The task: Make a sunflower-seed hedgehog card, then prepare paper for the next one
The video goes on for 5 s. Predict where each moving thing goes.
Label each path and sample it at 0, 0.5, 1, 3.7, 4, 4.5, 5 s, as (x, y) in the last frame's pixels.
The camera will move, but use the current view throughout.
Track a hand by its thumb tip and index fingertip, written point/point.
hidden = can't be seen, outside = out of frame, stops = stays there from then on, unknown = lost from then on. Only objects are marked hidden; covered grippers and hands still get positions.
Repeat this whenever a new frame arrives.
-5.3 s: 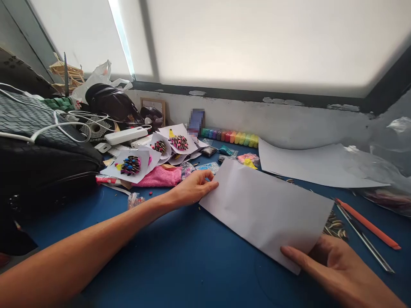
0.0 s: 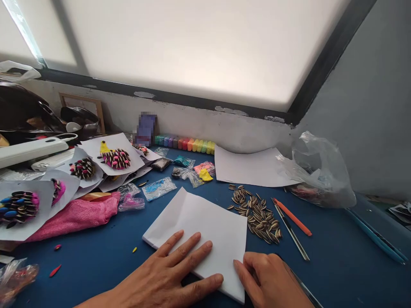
folded white paper sheet: (202, 235) (203, 236) (200, 234) (200, 237) (209, 242) (202, 250) (231, 239)
left hand: outside/(224, 278) outside/(224, 280) outside/(221, 278) (163, 276)/(155, 265) (190, 223)/(193, 212) (191, 214)/(190, 207) (201, 209)/(193, 212)
right hand: (237, 257)/(248, 289) (237, 257)/(250, 279) (217, 281)/(214, 247) unknown

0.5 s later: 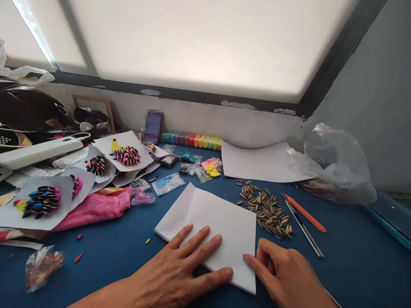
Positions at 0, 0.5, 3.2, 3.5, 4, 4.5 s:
folded white paper sheet: (213, 229) (211, 227) (210, 229) (219, 236) (213, 243) (243, 232)
left hand: outside/(235, 272) outside/(233, 270) (176, 265)/(168, 256) (200, 217)/(202, 206) (201, 208)/(199, 201) (212, 202)/(204, 206)
right hand: (247, 250)/(261, 273) (228, 272)/(225, 240) unknown

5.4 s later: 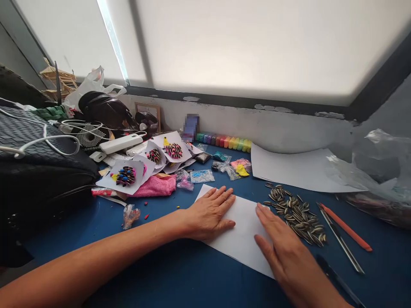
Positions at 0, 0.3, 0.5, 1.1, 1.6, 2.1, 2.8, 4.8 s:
folded white paper sheet: (239, 229) (234, 227) (234, 226) (228, 223) (226, 222) (237, 225) (244, 211) (253, 224)
left hand: (236, 225)/(235, 198) (236, 224)/(235, 198) (235, 223)/(231, 195) (218, 210)/(213, 185) (202, 202)/(208, 189) (224, 194)/(221, 194) (233, 179)/(230, 189) (220, 166)/(220, 181)
right hand: (258, 232)/(253, 209) (238, 222)/(239, 203) (240, 221)/(242, 203) (243, 226)/(249, 205) (243, 227)/(248, 205) (277, 206)/(272, 195) (259, 211)/(250, 210) unknown

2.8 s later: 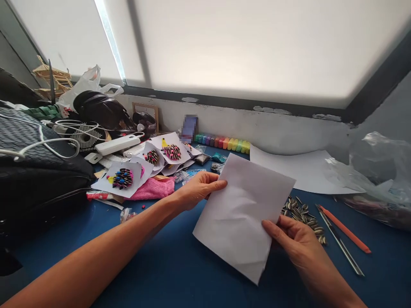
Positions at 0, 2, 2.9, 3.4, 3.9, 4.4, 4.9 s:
folded white paper sheet: (244, 214) (253, 227) (226, 247) (218, 241) (223, 233) (212, 228) (211, 211)
slim metal utility knife: (342, 245) (342, 245) (342, 245) (342, 245) (340, 243) (338, 242) (332, 230)
left hand: (233, 182)/(229, 192) (219, 168)/(219, 184) (219, 194)/(214, 197) (238, 214)/(237, 193) (262, 255)/(257, 213) (243, 246)/(252, 223) (238, 241)/(247, 217)

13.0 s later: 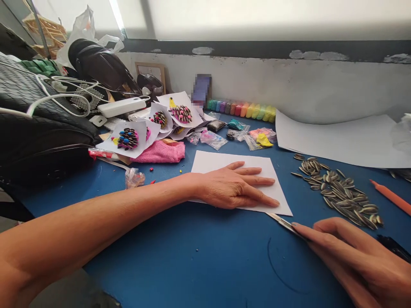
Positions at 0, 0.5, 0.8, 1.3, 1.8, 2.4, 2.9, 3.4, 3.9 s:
folded white paper sheet: (236, 181) (238, 182) (243, 185) stops
slim metal utility knife: hidden hidden hidden (298, 225) (297, 226) (290, 226) (283, 225) (281, 225) (272, 224)
left hand: (260, 205)/(276, 206) (264, 200)/(280, 196) (262, 198)/(275, 200) (254, 206)/(273, 202) (254, 210)/(275, 205) stops

